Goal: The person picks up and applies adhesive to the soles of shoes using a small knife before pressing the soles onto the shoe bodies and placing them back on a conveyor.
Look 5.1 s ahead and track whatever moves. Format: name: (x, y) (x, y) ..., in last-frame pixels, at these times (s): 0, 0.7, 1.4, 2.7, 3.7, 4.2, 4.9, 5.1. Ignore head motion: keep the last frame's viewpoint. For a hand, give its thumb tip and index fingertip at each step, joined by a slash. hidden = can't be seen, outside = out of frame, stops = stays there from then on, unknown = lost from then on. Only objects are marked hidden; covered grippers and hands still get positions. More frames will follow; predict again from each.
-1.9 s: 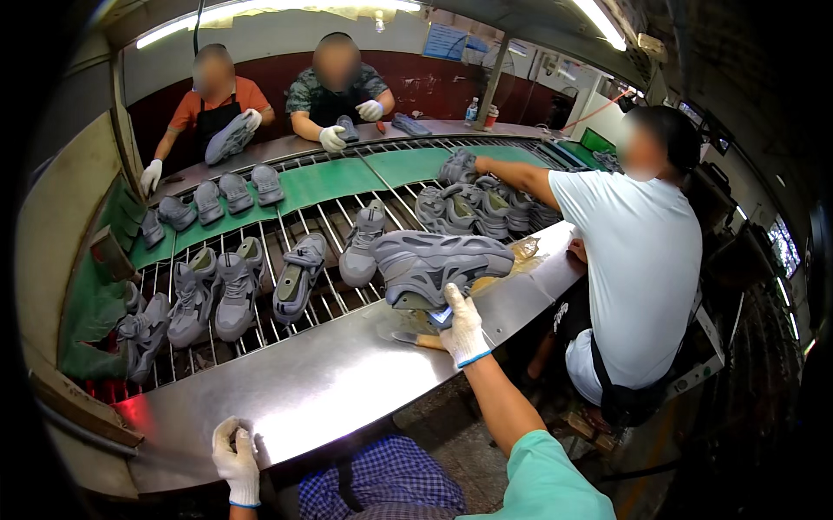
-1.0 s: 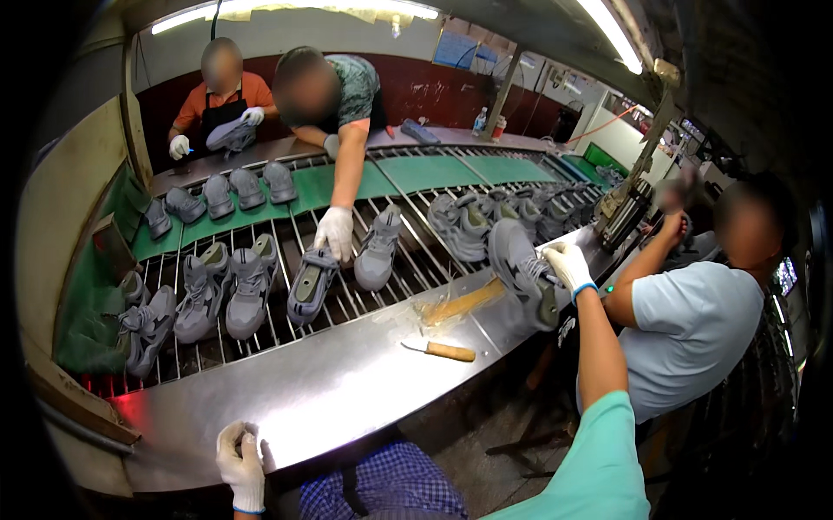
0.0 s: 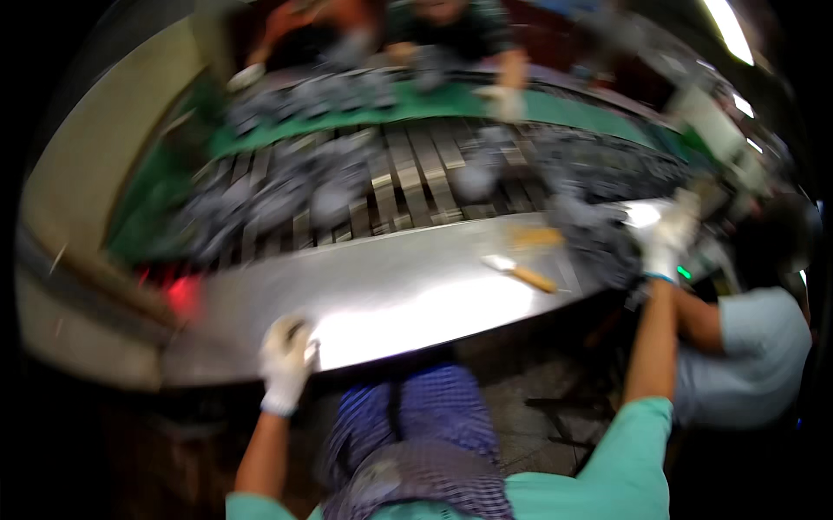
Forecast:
grey sneaker with sole: (592, 237) (612, 231) (607, 228) hidden hidden hidden hidden hidden
grey sneaker with sole: (345, 52) (345, 52) (345, 52) (345, 52) (345, 52) (345, 52) (462, 94) (468, 126)
grey rubber sole: (341, 94) (341, 94) (341, 94) (325, 107) (231, 249) (196, 329) stops
grey rubber sole: (377, 88) (377, 88) (377, 88) (374, 116) (370, 213) (299, 288) (301, 284) (293, 281)
grey shoe upper on a last: (341, 179) (341, 179) (341, 179) (341, 179) (341, 179) (341, 179) (341, 179) (371, 179)
left hand: (305, 330)/(305, 321) (322, 327)/(320, 315) (318, 288)/(314, 278) (334, 115)/(328, 105) (223, 313)/(216, 294) (264, 365)/(247, 340) (279, 342)/(274, 331) (282, 342)/(277, 331)
right hand: (660, 207)/(675, 196) (620, 234)/(631, 205) (365, 245)/(368, 236) (383, 117)/(391, 112) (380, 296)/(393, 282) (369, 309)/(373, 278) (378, 138)/(383, 131) (393, 128)/(391, 141)

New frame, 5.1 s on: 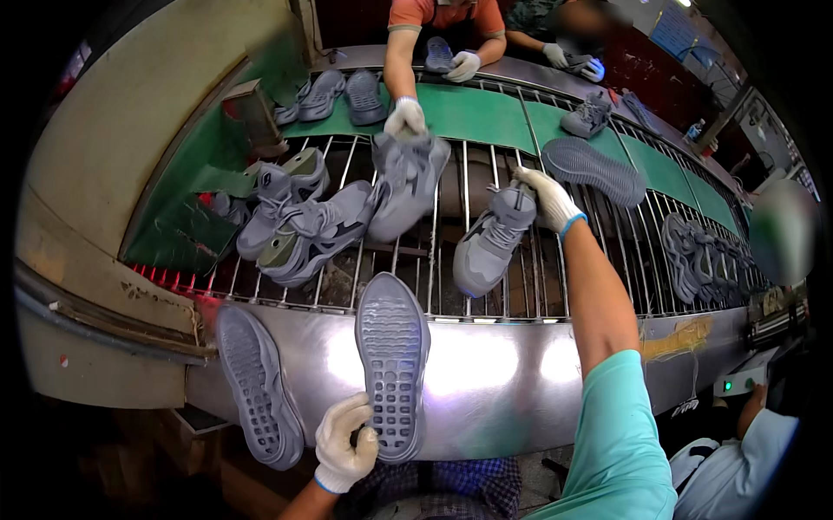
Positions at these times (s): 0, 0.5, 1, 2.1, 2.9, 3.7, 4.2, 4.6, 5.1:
grey rubber sole: (392, 364) (383, 372) (389, 393) (366, 337) (443, 470) (476, 475) (487, 480) (496, 477) (482, 466)
grey shoe upper on a last: (495, 239) (512, 375) (492, 410) (537, 494) (534, 502) (480, 496) (470, 505) (475, 502) (491, 508)
left hand: (370, 428)/(363, 413) (364, 424)/(360, 405) (478, 430)/(449, 380) (384, 285)/(347, 258) (439, 434)/(450, 407) (460, 480)/(477, 455) (454, 496)/(473, 475) (466, 493)/(484, 473) (490, 513)/(513, 452)
right hand: (515, 166)/(506, 177) (521, 412)/(534, 327) (514, 393)/(524, 355) (557, 486)/(504, 480) (548, 480)/(507, 472) (512, 484)/(479, 467) (500, 491)/(473, 469) (505, 485)/(478, 465) (522, 477)/(491, 463)

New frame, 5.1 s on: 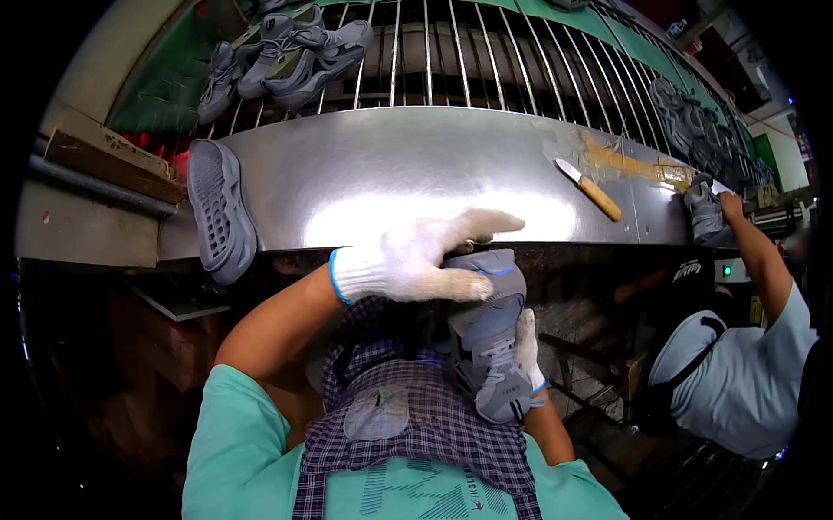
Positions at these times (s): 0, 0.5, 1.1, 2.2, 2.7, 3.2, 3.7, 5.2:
grey rubber sole: (471, 260) (501, 268) (502, 272) (423, 196) (449, 272) (461, 356) (463, 350) (420, 321)
grey shoe upper on a last: (489, 335) (516, 330) (513, 333) (427, 293) (403, 341) (389, 355) (391, 345) (360, 340)
left hand: (483, 300)/(504, 225) (469, 311)/(486, 268) (475, 322)/(489, 266) (422, 221)/(407, 165) (405, 280)/(393, 212) (414, 322)/(401, 219) (409, 305)/(398, 218) (392, 218)/(380, 237)
right hand: (523, 302)/(485, 289) (562, 298)/(519, 272) (561, 300)/(520, 276) (461, 268)/(454, 261) (465, 322)/(473, 266) (425, 257)/(417, 216) (413, 239)/(403, 192) (417, 323)/(395, 266)

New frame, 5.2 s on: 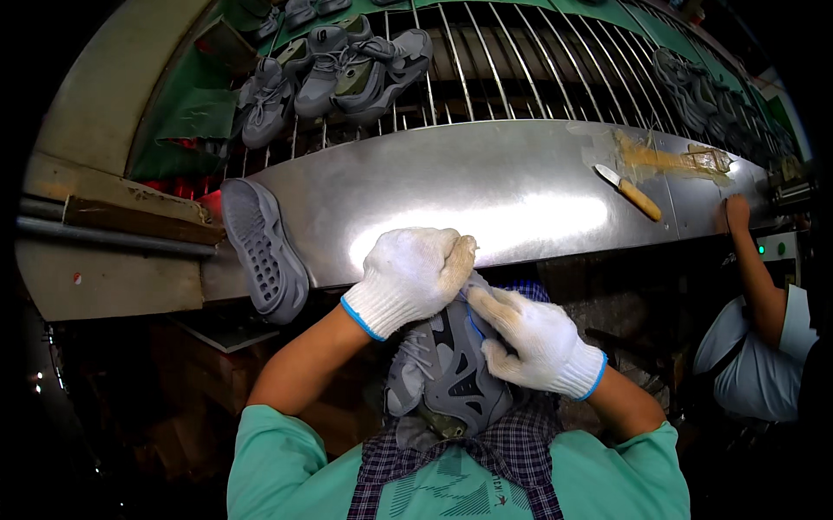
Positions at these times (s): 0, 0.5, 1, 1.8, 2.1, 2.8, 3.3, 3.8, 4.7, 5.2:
grey rubber sole: (501, 341) (524, 354) (504, 336) (417, 307) (466, 336) (466, 337) (502, 348) (540, 349) (634, 454) (626, 509)
grey shoe upper on a last: (445, 364) (452, 355) (448, 384) (387, 369) (426, 355) (427, 340) (467, 358) (515, 357) (646, 441) (640, 494)
grey sneaker with sole: hidden hidden (568, 186) (568, 186) (568, 186) (588, 162) (680, 278) (675, 395) outside outside
left hand: (465, 244)/(452, 261) (386, 229)/(424, 221) (411, 274)/(420, 247) (337, 353)/(349, 290) (431, 398)/(423, 323) (440, 381)/(423, 306) (459, 380)/(468, 309) (512, 367)/(528, 306) (641, 446)/(658, 435) (641, 491)/(645, 495)
right hand: (496, 342)/(474, 291) (485, 304)/(475, 246) (501, 347)/(492, 286) (537, 371)/(500, 294) (529, 311)/(535, 269) (625, 206)/(608, 187) (666, 350)/(679, 329) (646, 440)/(645, 419) outside outside

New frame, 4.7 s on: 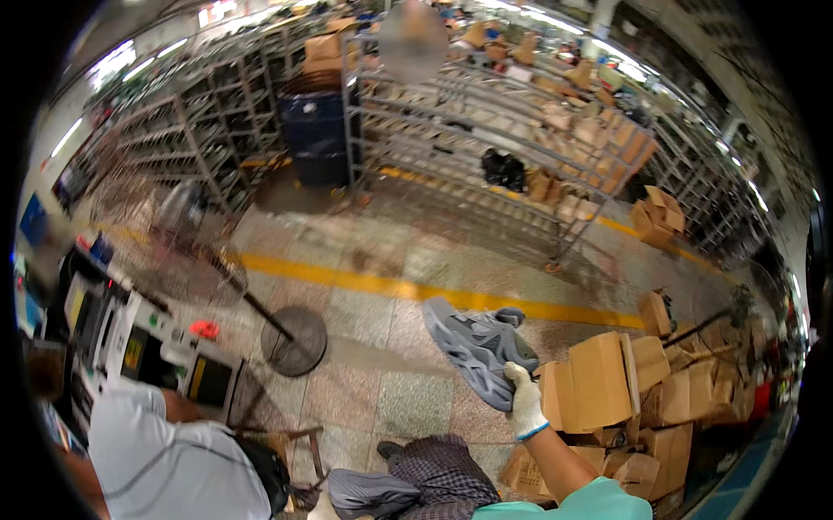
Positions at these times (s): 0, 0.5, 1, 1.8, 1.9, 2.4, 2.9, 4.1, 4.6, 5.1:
grey rubber sole: (364, 489) (363, 401) (382, 352) (424, 231) (424, 218) (413, 170) (420, 172) (520, 240) hidden hidden
grey shoe upper on a last: (358, 507) (347, 420) (370, 367) (417, 242) (416, 226) (403, 172) (411, 174) (500, 237) hidden hidden
grey sneaker with sole: (478, 348) (583, 324) (588, 228) (551, 60) (549, 54) (529, 110) (519, 84) (526, 85) hidden hidden
left hand: outside/(333, 487) (351, 439)/(334, 395) (376, 378)/(360, 347) (425, 249)/(405, 233) (420, 234)/(403, 218) (408, 178)/(397, 164) (420, 181)/(404, 167) (498, 230)/(519, 231) (451, 398)/(469, 428) (379, 501)/outside
right hand: (508, 364)/(502, 359) (605, 360)/(591, 339) (612, 269)/(599, 255) (579, 83)/(567, 80) (576, 77)/(562, 75) (549, 143)/(542, 144) (534, 105)/(526, 111) (507, 351)/(508, 354) (525, 406)/(518, 433) outside

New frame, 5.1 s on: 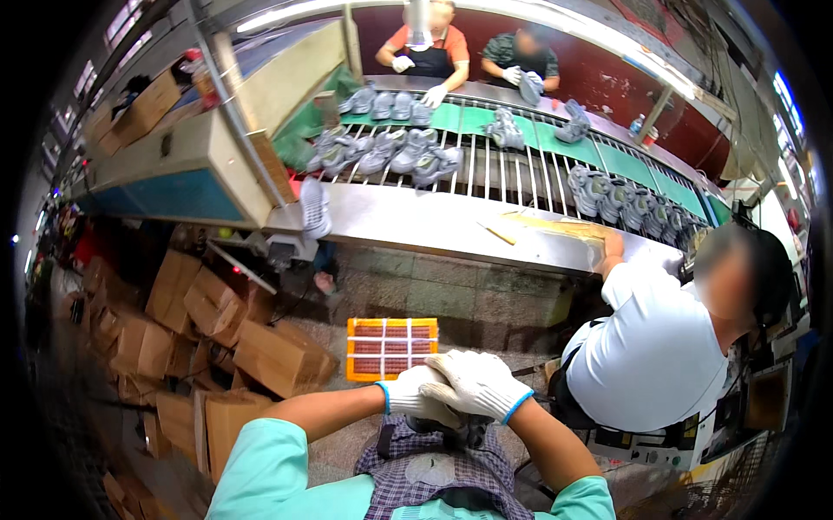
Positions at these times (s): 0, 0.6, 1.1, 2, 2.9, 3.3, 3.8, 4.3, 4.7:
grey rubber sole: hidden (527, 290) (472, 242) (438, 308) (412, 278) (412, 279) (416, 275) (421, 285) (417, 252)
grey shoe upper on a last: hidden (499, 287) (443, 244) (405, 286) (413, 253) (416, 263) (420, 271) (421, 275) (397, 251)
left hand: (456, 426)/(461, 388) (513, 289)/(511, 268) (460, 211)/(460, 217) (398, 286)/(414, 268) (405, 290)/(406, 263) (405, 289)/(407, 263) (411, 280)/(407, 259) (400, 299)/(404, 270) (394, 210)/(404, 220)
right hand: (427, 389)/(436, 362) (553, 227)/(539, 228) (499, 270)/(482, 261) (450, 301)/(452, 294) (408, 300)/(421, 271) (408, 294)/(423, 275) (415, 283)/(425, 281) (422, 296)/(432, 268) (418, 274)/(417, 261)

